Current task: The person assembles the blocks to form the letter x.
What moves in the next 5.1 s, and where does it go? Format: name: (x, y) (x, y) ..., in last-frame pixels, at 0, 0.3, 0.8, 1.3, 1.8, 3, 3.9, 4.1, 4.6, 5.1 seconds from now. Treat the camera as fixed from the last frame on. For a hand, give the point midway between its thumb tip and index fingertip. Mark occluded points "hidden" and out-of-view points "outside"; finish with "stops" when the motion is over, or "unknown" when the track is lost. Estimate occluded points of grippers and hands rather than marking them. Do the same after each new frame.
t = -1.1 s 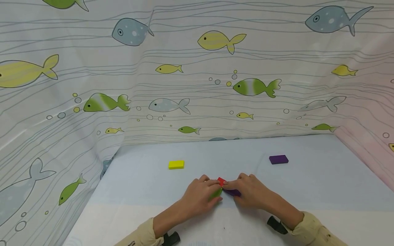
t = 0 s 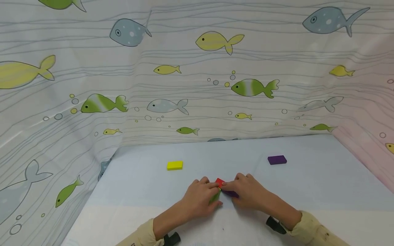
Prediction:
right hand: (223, 194) (223, 194) (222, 193) (227, 187) (235, 180) (255, 165) (267, 162) (270, 162) (273, 163) (273, 164)

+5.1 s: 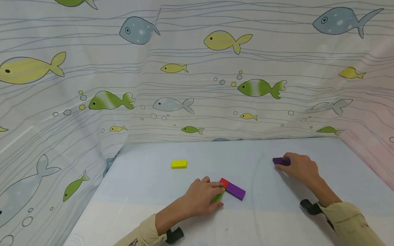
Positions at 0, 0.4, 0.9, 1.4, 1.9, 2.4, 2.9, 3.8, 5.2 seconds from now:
dark purple rectangular block: (282, 161) (281, 161) (281, 161) (281, 161) (280, 161) (276, 161) (270, 160) (259, 161) (244, 164)
right hand: (279, 165) (278, 165) (279, 165) (279, 165) (278, 165) (273, 164) (266, 164) (255, 164) (240, 168)

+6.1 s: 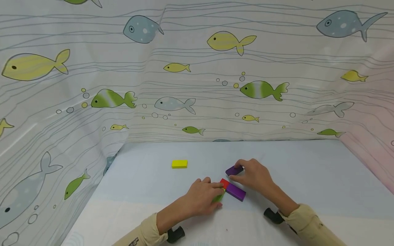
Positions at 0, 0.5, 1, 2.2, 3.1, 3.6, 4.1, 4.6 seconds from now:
right hand: (230, 175) (228, 177) (228, 178) (228, 179) (227, 184) stops

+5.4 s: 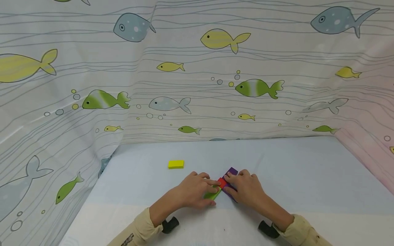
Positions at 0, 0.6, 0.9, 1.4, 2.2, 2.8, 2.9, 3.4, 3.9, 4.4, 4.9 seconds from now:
left hand: (214, 200) (214, 200) (214, 199) (214, 198) (207, 185) (185, 171) (183, 171) (177, 170) (175, 168) stops

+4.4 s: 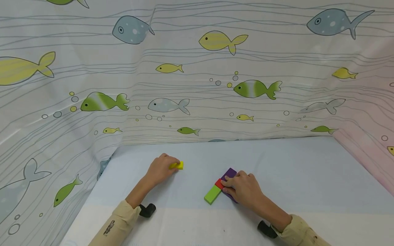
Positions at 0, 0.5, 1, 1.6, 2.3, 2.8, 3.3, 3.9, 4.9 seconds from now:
yellow rectangular block: (176, 165) (176, 166) (177, 166) (181, 168) (187, 169) (192, 171) (194, 172) (199, 172) (206, 175)
left hand: (174, 168) (174, 168) (175, 168) (179, 170) (185, 171) (189, 172) (191, 173) (195, 174) (203, 177)

